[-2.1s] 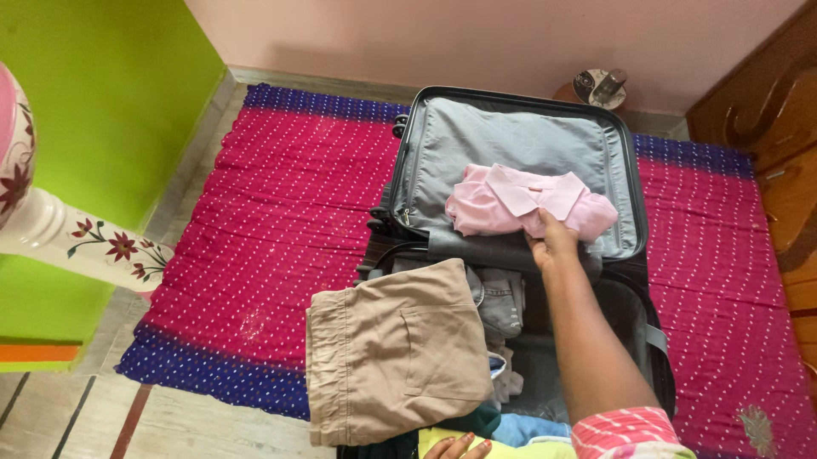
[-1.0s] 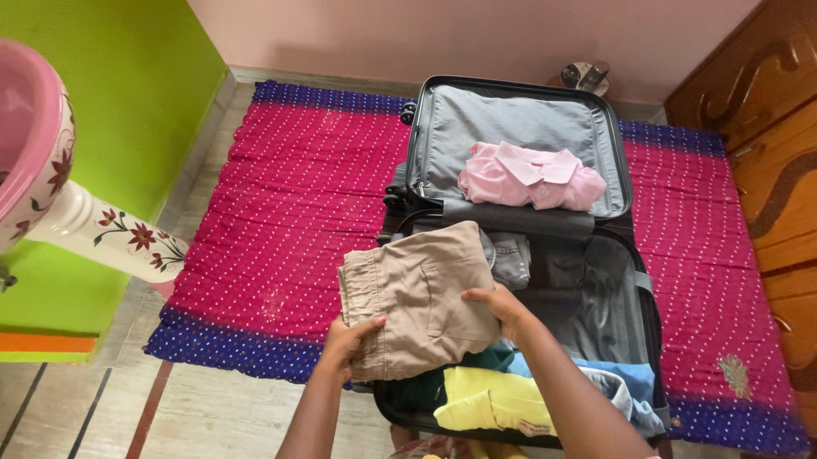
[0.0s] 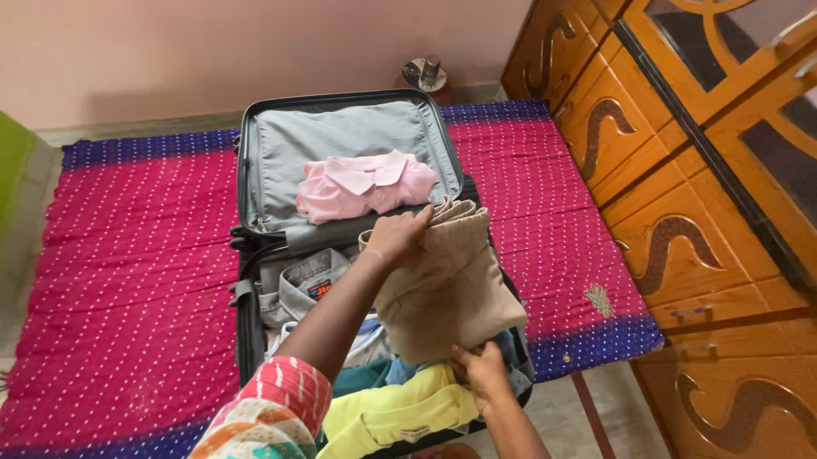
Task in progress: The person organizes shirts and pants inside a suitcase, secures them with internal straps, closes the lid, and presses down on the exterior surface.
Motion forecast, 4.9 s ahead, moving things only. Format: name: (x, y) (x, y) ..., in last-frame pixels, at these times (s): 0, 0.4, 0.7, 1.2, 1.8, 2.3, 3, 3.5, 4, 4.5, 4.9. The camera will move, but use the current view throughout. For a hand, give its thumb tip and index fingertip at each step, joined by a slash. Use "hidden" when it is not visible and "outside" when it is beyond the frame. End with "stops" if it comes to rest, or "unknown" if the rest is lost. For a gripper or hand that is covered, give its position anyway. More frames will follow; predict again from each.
folded beige pants: (444, 283) (437, 292) (431, 292) (432, 288) (435, 293) (427, 296) (428, 295) (436, 293) (436, 296) (426, 290) (426, 290)
left hand: (422, 250)/(429, 207) (420, 262)/(433, 226) (416, 259)/(431, 223) (420, 272)/(426, 238) (410, 327)/(426, 252) (417, 349)/(416, 276) (417, 369)/(416, 287) (411, 364)/(403, 303) (410, 363)/(403, 303) (348, 360)/(340, 344) outside/(350, 379)
right hand: (452, 343)/(457, 337) (450, 343)/(451, 346) (473, 328)/(475, 321) (439, 338)/(444, 313) (438, 354)/(439, 312) (430, 312)/(437, 255) (438, 329)/(439, 257) (466, 338)/(476, 327) (465, 337)/(472, 317) (436, 341)/(436, 326) (430, 438)/(407, 363)

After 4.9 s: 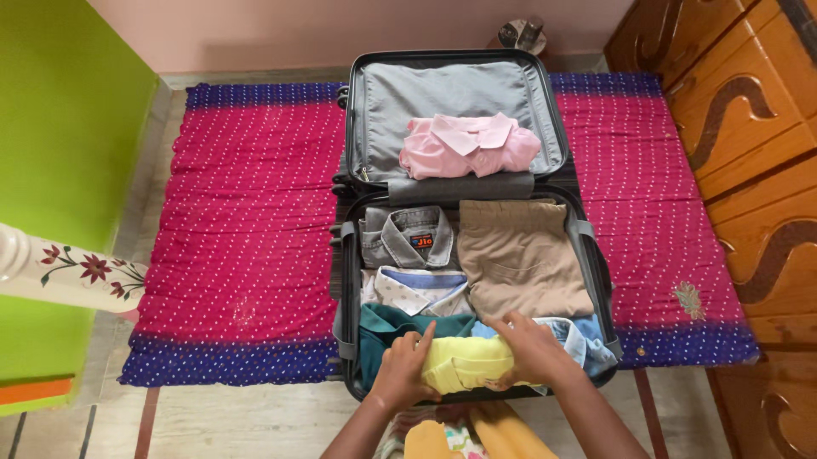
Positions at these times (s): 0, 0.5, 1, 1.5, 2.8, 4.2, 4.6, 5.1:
pink collared shirt: (468, 147) (468, 147) (468, 147) (468, 147) (468, 147) (466, 152) (481, 139) (519, 262)
yellow T-shirt: (467, 363) (477, 368) (497, 315) (517, 273) (508, 216) (514, 210) stops
left hand: (438, 402)/(433, 322) (432, 382)/(426, 355) (443, 320)/(445, 299) (469, 275)/(466, 263) (466, 223)/(451, 207) (435, 140)/(403, 141) (453, 135)/(421, 123) (490, 272)/(459, 245)
right hand: (503, 389)/(487, 318) (519, 384)/(518, 355) (548, 325)/(551, 299) (561, 275)/(568, 256) (552, 215)/(559, 184) (505, 136)/(525, 139) (522, 133)/(533, 114) (563, 269)/(575, 251)

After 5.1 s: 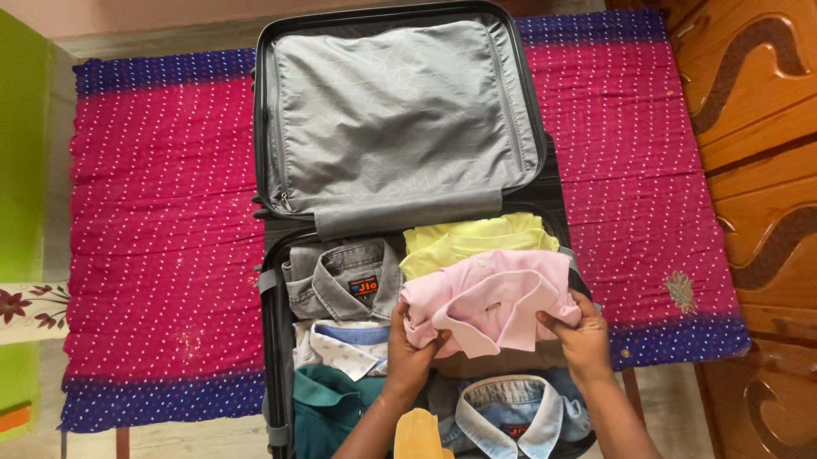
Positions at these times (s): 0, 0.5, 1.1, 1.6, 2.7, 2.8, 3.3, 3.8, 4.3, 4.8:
pink collared shirt: (488, 302) (491, 320) (488, 329) (483, 319) (491, 320) stops
light blue denim shirt: (508, 413) (508, 413) (508, 413) (508, 413) (506, 387) (507, 384) (507, 388) (508, 389) (505, 379) (514, 382)
dark green polo shirt: (347, 408) (347, 408) (347, 408) (347, 408) (366, 416) (365, 417) (354, 436) (351, 426) stops
left hand: (450, 333)/(414, 295) (443, 325)/(418, 319) (471, 365)/(456, 308) (462, 368)/(458, 302) (342, 455)/(345, 425) outside/(347, 428) (408, 442)/(415, 419) (469, 398)/(463, 370) (463, 364)/(456, 356) (464, 365)/(455, 357)
right hand: (539, 314)/(553, 288) (561, 332)/(565, 321) (496, 347)/(512, 299) (473, 346)/(502, 290) (535, 423)/(572, 404) (531, 421)/(562, 394) (553, 401)/(569, 388) (540, 375)/(551, 356) (533, 366)/(550, 355) (526, 427)/(530, 408)

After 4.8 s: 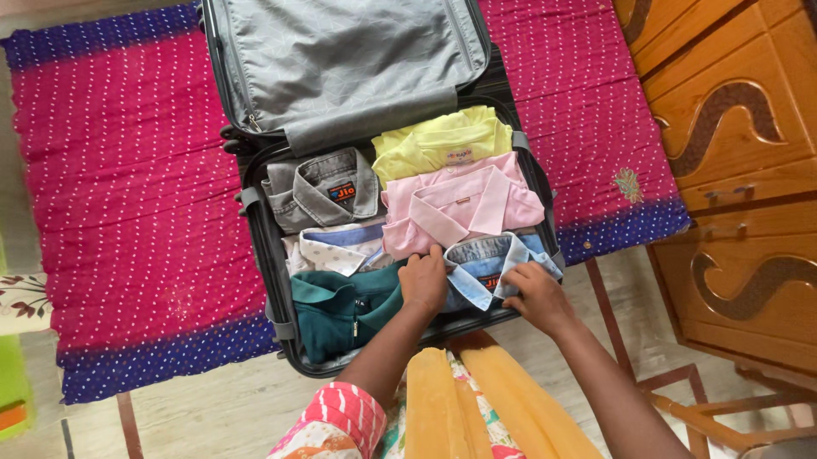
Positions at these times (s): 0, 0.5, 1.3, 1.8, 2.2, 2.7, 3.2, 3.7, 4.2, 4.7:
light blue denim shirt: (492, 269) (490, 273) (495, 273) (487, 275) (480, 283) stops
dark green polo shirt: (349, 310) (349, 310) (349, 310) (349, 310) (371, 314) (365, 308) (367, 308) (368, 304) (377, 312) (377, 312)
white patterned shirt: (340, 249) (340, 249) (340, 249) (340, 249) (340, 249) (340, 249) (340, 249) (340, 249) (350, 257) (360, 256)
left hand: (446, 266)/(437, 261) (447, 268)/(437, 262) (452, 270)/(443, 258) (469, 315)/(469, 311) (352, 306)/(357, 296) (330, 284)/(333, 283) (330, 279)/(332, 280) (327, 280)/(333, 281) (337, 253)/(339, 228) (339, 249)/(345, 238)
right hand: (506, 302)/(507, 283) (512, 290)/(505, 280) (483, 306)/(496, 290) (493, 313)/(498, 293) (443, 289)/(448, 282) (368, 300)/(357, 283) (375, 311)/(370, 308) (364, 320)/(357, 306) (381, 251)/(378, 224) (393, 240)/(380, 224)

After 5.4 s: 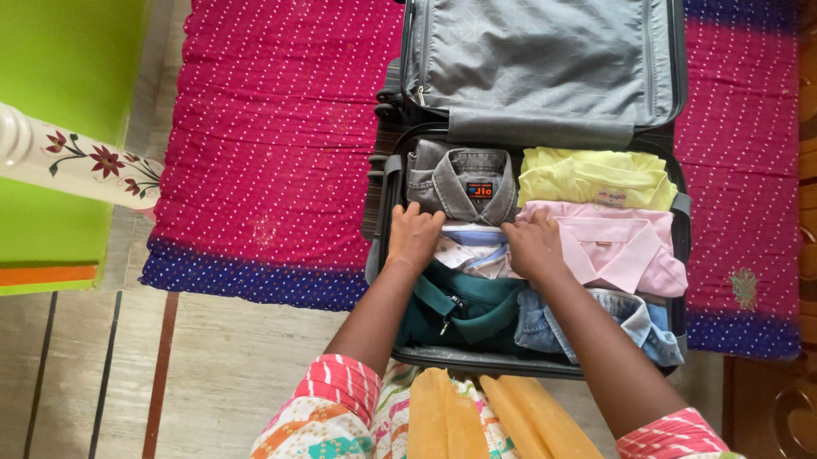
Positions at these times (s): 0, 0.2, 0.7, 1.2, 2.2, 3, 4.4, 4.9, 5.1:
white patterned shirt: (471, 249) (470, 251) (471, 249) (467, 247) (468, 242) (461, 240) (453, 240) stops
left hand: (433, 226)/(435, 226) (432, 228)/(434, 228) (437, 237)/(431, 231) (419, 232)/(426, 226) (423, 236)/(441, 203) (429, 253)/(428, 240) (456, 297)/(446, 255) (448, 302)/(442, 259) (446, 304)/(441, 261)
right hand: (516, 247)/(506, 230) (509, 251)/(509, 230) (508, 226)/(509, 218) (513, 239)/(510, 217) (522, 228)/(522, 226) (515, 229)/(512, 212) (471, 272)/(494, 238) (520, 284)/(550, 253) (523, 283)/(549, 252)

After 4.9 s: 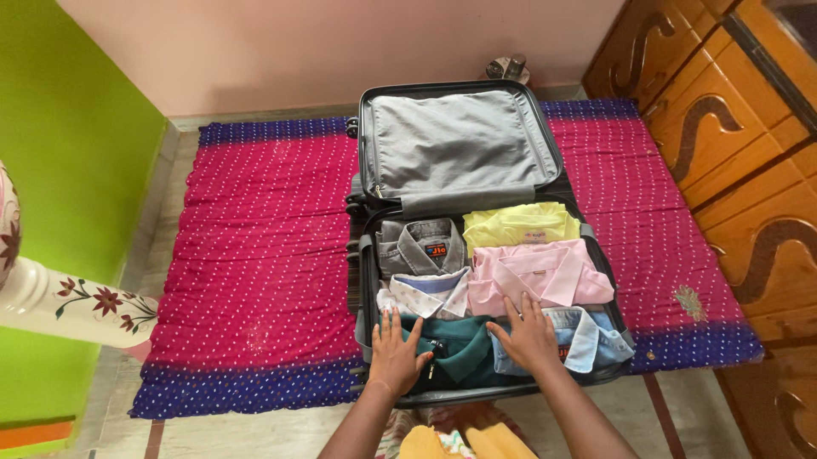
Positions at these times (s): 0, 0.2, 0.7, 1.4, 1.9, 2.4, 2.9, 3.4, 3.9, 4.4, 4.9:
grey strap with buckle prong: (360, 303) (360, 303) (360, 303) (360, 303) (360, 303) (360, 303) (360, 303) (363, 288) (334, 309) (333, 310) (400, 298)
grey strap with buckle socket: (588, 233) (588, 233) (588, 233) (588, 233) (588, 233) (588, 233) (588, 233) (606, 259) (647, 299) (642, 284) (581, 275)
left hand: (430, 352)/(418, 315) (428, 355)/(417, 317) (426, 357)/(415, 319) (427, 350)/(416, 312) (391, 222)/(369, 203) (357, 143)/(347, 162) (354, 141)/(352, 151) (381, 250)/(362, 232) (346, 303)/(336, 308) (348, 306)/(348, 310) (411, 309)/(402, 289)
right hand: (489, 326)/(507, 295) (491, 325)/(508, 296) (517, 313)/(526, 299) (520, 312)/(540, 280) (563, 199)/(572, 194) (552, 124)/(548, 139) (556, 119)/(552, 128) (599, 258)/(587, 269) (626, 311)/(639, 320) (644, 297)/(638, 293) (585, 286)/(585, 288)

